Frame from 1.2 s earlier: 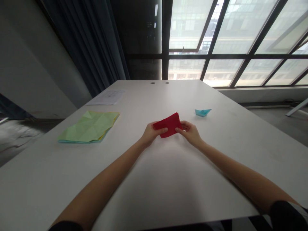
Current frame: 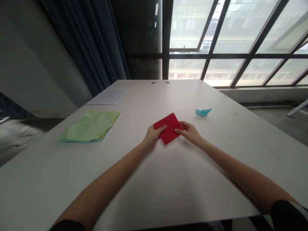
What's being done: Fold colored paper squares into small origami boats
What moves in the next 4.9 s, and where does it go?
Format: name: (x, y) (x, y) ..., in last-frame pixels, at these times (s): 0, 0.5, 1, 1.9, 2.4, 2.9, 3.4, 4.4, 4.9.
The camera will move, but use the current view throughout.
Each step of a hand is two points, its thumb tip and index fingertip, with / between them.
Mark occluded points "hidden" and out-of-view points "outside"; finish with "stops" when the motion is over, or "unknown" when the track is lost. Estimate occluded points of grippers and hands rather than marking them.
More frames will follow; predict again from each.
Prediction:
red origami paper: (169, 128) (169, 134) (170, 137) (171, 136) (172, 136) stops
left hand: (167, 125)/(166, 124) (165, 131)/(165, 122) (173, 143)/(170, 130) (171, 143)/(160, 128) (164, 135)/(164, 130) (162, 137)/(167, 137) (166, 142)/(166, 144) (176, 146)/(163, 140) (175, 148)/(173, 140)
right hand: (175, 129)/(175, 123) (176, 134)/(173, 130) (175, 138)/(171, 137) (178, 135)/(177, 129) (181, 134)/(179, 131) (185, 136)/(180, 136) (180, 140)/(179, 140) (181, 137)/(184, 139) (179, 134)/(178, 126)

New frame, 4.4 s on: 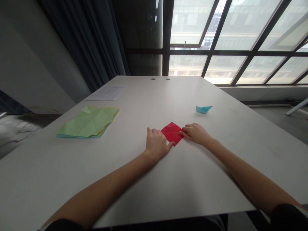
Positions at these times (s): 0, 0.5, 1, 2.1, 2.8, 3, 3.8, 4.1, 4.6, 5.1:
red origami paper: (172, 133) (174, 133) (175, 132) (173, 124) (173, 126) (172, 126) (175, 134) (175, 125) (174, 107) (172, 120)
left hand: (175, 142)/(163, 136) (175, 143)/(173, 136) (177, 144)/(173, 136) (166, 128)/(168, 127) (171, 123)/(170, 124) (169, 120)/(169, 121) (178, 130)/(178, 126) (162, 119)/(163, 119) (153, 113)/(156, 112) (159, 120)/(160, 116)
right hand: (180, 133)/(184, 135) (179, 130)/(178, 122) (180, 126)/(178, 122) (180, 130)/(179, 122) (181, 125)/(178, 122) (183, 122)/(178, 125) (182, 127)/(183, 128) (191, 117)/(190, 119) (196, 114)/(194, 115) (190, 120)/(188, 116)

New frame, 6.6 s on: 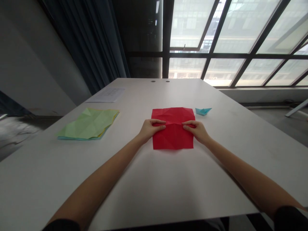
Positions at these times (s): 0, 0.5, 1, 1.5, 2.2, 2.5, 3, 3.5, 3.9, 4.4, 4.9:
red origami paper: (173, 128) (174, 129) (172, 129) (173, 126) (171, 139) (171, 140) (171, 140) (172, 142) (172, 141) (175, 141) (173, 138)
left hand: (167, 127)/(165, 123) (166, 127)/(165, 123) (165, 128)/(165, 122) (163, 124)/(164, 122) (166, 135)/(167, 137) (166, 138)/(167, 139) (167, 134)/(168, 135) (169, 138)/(169, 139) (168, 134)/(170, 134) (175, 136)/(175, 132) (171, 132)/(173, 130)
right hand: (183, 127)/(182, 124) (184, 126)/(183, 124) (184, 127)/(182, 123) (184, 125)/(182, 123) (178, 137)/(177, 137) (177, 139)/(175, 139) (178, 135)/(174, 135) (176, 139)/(174, 140) (177, 135)/(174, 135) (179, 135)/(175, 133) (178, 134)/(175, 129)

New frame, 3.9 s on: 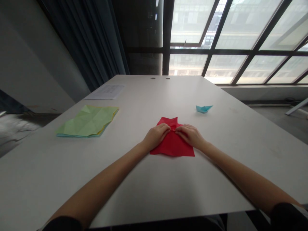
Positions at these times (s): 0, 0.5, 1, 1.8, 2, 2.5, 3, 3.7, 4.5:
left hand: (169, 131)/(171, 132) (176, 133)/(175, 129) (172, 130)/(174, 127) (173, 136)/(175, 136) (172, 135)/(175, 133) (172, 134)/(176, 132) (173, 132)/(176, 130) (169, 127)/(173, 125) (170, 124)/(172, 124)
right hand: (178, 133)/(175, 132) (180, 132)/(176, 131) (179, 131)/(176, 126) (183, 124)/(180, 122) (184, 124)/(181, 121) (186, 122)/(184, 120) (186, 122)/(185, 120) (179, 132)/(175, 131) (177, 136)/(177, 130)

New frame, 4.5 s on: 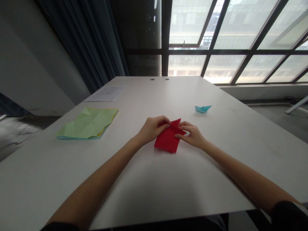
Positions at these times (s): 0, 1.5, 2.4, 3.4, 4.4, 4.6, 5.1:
red origami paper: (169, 137) (172, 133) (175, 124) (174, 123) (176, 137) (176, 138) (176, 140)
left hand: (168, 125)/(171, 126) (168, 135)/(170, 131) (168, 124)/(167, 126) (166, 124)/(169, 120) (171, 124)/(170, 118) (172, 124)/(171, 119) (174, 126)/(173, 119)
right hand: (176, 136)/(175, 131) (176, 137)/(175, 127) (180, 126)/(179, 119) (183, 122)/(194, 108) (180, 123)/(175, 124) (178, 123)/(174, 123) (177, 124)/(174, 123)

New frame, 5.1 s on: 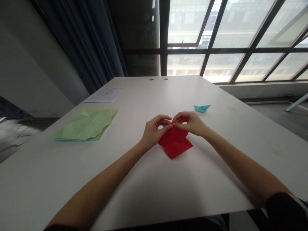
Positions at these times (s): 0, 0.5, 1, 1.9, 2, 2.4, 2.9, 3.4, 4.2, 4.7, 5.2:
red origami paper: (175, 141) (172, 137) (172, 139) (167, 138) (164, 134) (164, 130) (171, 116) (169, 112) (169, 113) (173, 108) (170, 118)
left hand: (172, 126)/(171, 120) (168, 122)/(168, 117) (169, 122)/(168, 117) (165, 121)/(165, 124) (161, 120)/(161, 122) (162, 126)/(164, 124) (168, 132)/(169, 128) (168, 126)/(166, 125) (168, 123)/(168, 119) (168, 123)/(167, 120) (166, 123)/(166, 121)
right hand: (176, 124)/(173, 124) (173, 125)/(170, 125) (176, 127)/(171, 128) (171, 125)/(168, 125) (172, 123)/(168, 119) (175, 127)/(171, 119) (177, 116)/(178, 115) (171, 123)/(171, 121) (173, 119)/(172, 121) (176, 116)/(174, 119) (171, 123)/(170, 121)

